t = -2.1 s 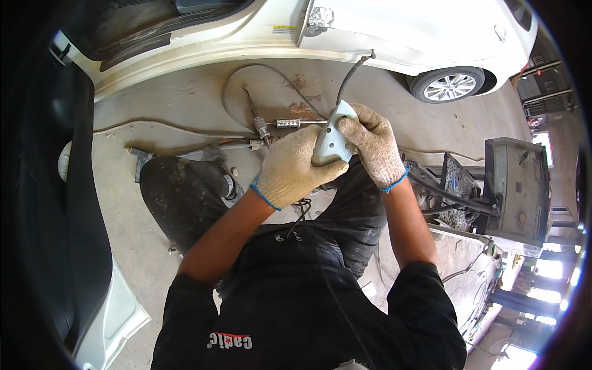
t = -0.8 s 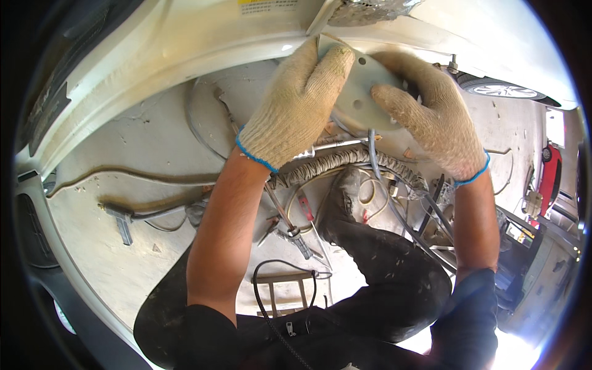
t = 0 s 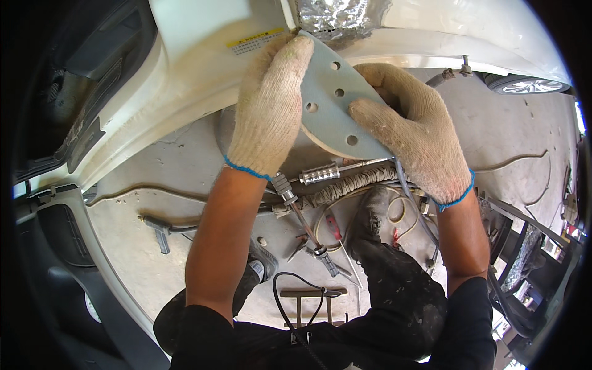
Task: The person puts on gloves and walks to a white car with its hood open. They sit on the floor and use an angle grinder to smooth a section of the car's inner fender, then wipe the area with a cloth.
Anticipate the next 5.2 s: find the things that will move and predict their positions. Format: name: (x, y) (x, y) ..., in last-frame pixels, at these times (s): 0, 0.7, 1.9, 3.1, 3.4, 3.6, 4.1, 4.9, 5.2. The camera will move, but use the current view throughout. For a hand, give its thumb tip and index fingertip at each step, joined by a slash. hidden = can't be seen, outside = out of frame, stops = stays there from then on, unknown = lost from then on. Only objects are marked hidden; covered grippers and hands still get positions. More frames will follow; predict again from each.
folded light blue sanding disc: (335, 106) (332, 102) (339, 95) (342, 263) (276, 292) (275, 292) (318, 269) (366, 276) (254, 324)
left hand: (297, 34)/(310, 38) (292, 31)/(304, 39) (292, 21)/(305, 29) (156, 255)/(200, 198) (180, 299)/(194, 255) (197, 299)/(211, 259) (257, 261)/(270, 236) (343, 267)/(343, 239) (213, 334)/(201, 288)
right hand: (356, 110)/(352, 86) (360, 97)/(346, 72) (361, 83)/(348, 58) outside/(363, 354) outside/(336, 363) outside outside (470, 344)/(479, 333) (337, 327)/(339, 315)

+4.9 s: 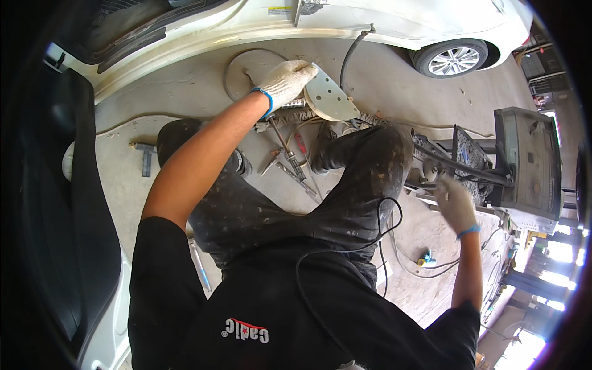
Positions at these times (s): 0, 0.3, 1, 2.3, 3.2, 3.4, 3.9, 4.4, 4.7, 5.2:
folded light blue sanding disc: (327, 97) (281, 60) (250, 49) (318, 40) (307, 29) (305, 30) (304, 29) stops
left hand: (315, 70)/(313, 75) (274, 41)/(267, 42) (234, 32)/(232, 37) (313, 20)/(313, 28) (300, 9)/(300, 12) (299, 8)/(298, 10) stops
right hand: (438, 179)/(439, 167) (316, 121)/(316, 116) (272, 36)/(265, 23) (318, 25)/(319, 26) (309, 20)/(311, 21) (306, 17)/(307, 21) (305, 16)/(306, 21) stops

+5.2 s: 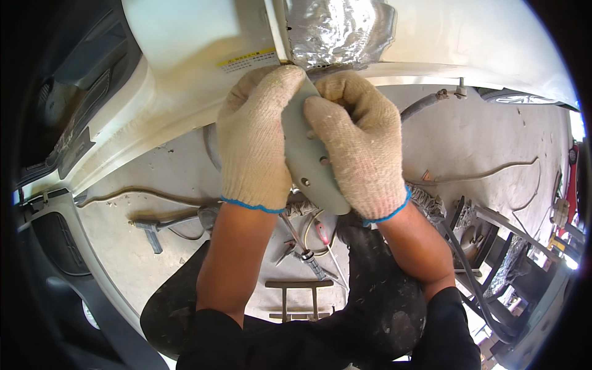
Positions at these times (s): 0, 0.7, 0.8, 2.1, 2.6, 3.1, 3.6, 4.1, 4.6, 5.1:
folded light blue sanding disc: (306, 148) (315, 144) (311, 144) (377, 164) (361, 169) (334, 154) (345, 128) (342, 141) (326, 128) (320, 136)
left hand: (289, 69)/(290, 66) (289, 68)/(289, 71) (291, 67)/(290, 71) (329, 76)/(313, 61) (345, 128)/(343, 114) (313, 126)/(307, 112) (343, 131)/(340, 122) (317, 92)/(320, 82) (299, 82)/(299, 78) (300, 78)/(299, 72)
right hand: (313, 104)/(309, 103) (315, 101)/(312, 104) (316, 100)/(313, 105) (383, 137)/(379, 136) (360, 133)/(363, 122) (356, 155)/(358, 140) (353, 128)/(352, 110) (349, 119)/(350, 113) (339, 107)/(337, 111) (329, 99)/(323, 117)

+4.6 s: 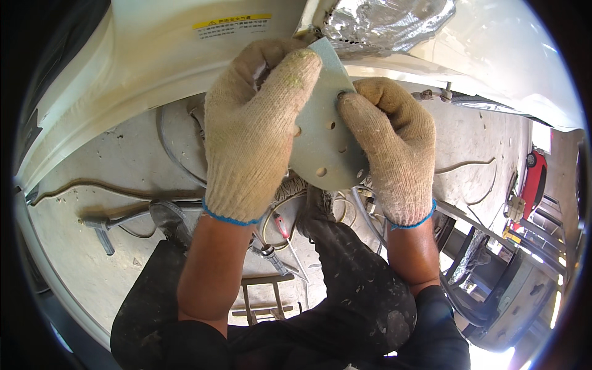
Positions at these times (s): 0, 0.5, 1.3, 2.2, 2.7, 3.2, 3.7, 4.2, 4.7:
folded light blue sanding disc: (327, 122) (321, 132) (321, 132) (308, 129) (300, 129) (302, 131) (298, 129) (307, 144) (325, 159)
left hand: (309, 62)/(301, 59) (312, 57)/(304, 50) (311, 60)/(304, 51) (299, 40)/(288, 36) (294, 42)/(292, 33) (295, 37)/(293, 29) (293, 44)/(284, 30) (295, 55)/(296, 44) (382, 118)/(324, 34)
right hand: (347, 101)/(337, 104) (340, 90)/(323, 108) (345, 95)/(327, 109) (321, 68)/(308, 84) (327, 68)/(306, 84) (333, 69)/(306, 85) (329, 66)/(303, 83) (337, 70)/(313, 72) (335, 109)/(327, 115)

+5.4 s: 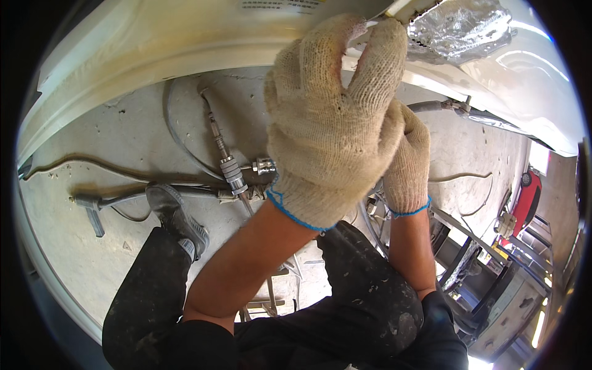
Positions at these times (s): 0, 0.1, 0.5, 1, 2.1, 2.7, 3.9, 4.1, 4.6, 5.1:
folded light blue sanding disc: (369, 173) (367, 174) (358, 146) (366, 124) (356, 147) (342, 133) (396, 35) (423, 36) (370, 121) (303, 178)
left hand: (370, 97)/(395, 30) (357, 95)/(393, 38) (353, 97)/(349, 87) (377, 53)/(368, 34) (328, 76)/(325, 76) (322, 99)/(315, 89) (344, 35)/(349, 15) (349, 35)/(353, 11) (330, 83)/(321, 54) (278, 137)/(277, 133)
right hand: (376, 104)/(364, 113) (372, 106)/(361, 114) (378, 106)/(366, 107) (402, 67)/(373, 73) (343, 93)/(324, 99) (306, 147)/(330, 73) (323, 122)/(357, 63) (322, 122)/(350, 66) (329, 109)/(321, 99) (385, 215)/(389, 207)

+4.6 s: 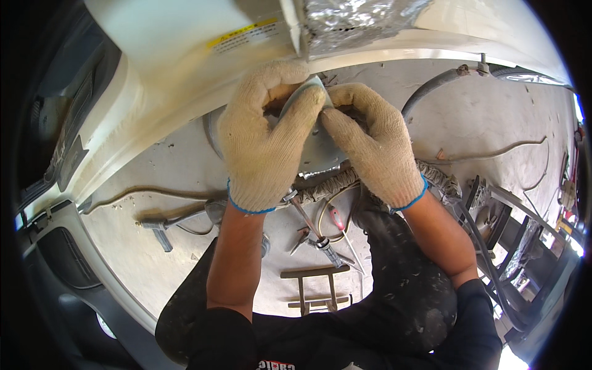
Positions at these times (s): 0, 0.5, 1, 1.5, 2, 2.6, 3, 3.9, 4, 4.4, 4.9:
folded light blue sanding disc: (317, 134) (331, 181) (275, 269) (268, 264) stops
teal angle grinder: hidden (420, 255) (400, 250) (424, 230) hidden (266, 177) (264, 154) (249, 138) (249, 136) (256, 136) (256, 136)
left hand: (316, 96)/(299, 72) (311, 145)/(310, 141) (267, 247)/(266, 244) (288, 219)/(289, 207) (275, 279)/(268, 250) (238, 276)/(225, 217) (228, 264)/(223, 213) (250, 234)/(220, 184) (249, 234)/(219, 183) (253, 234)/(219, 183) (255, 230)/(225, 179)
right hand: (329, 117)/(324, 107) (434, 204)/(438, 195) (403, 253)/(388, 260) (413, 247)/(416, 244) unknown

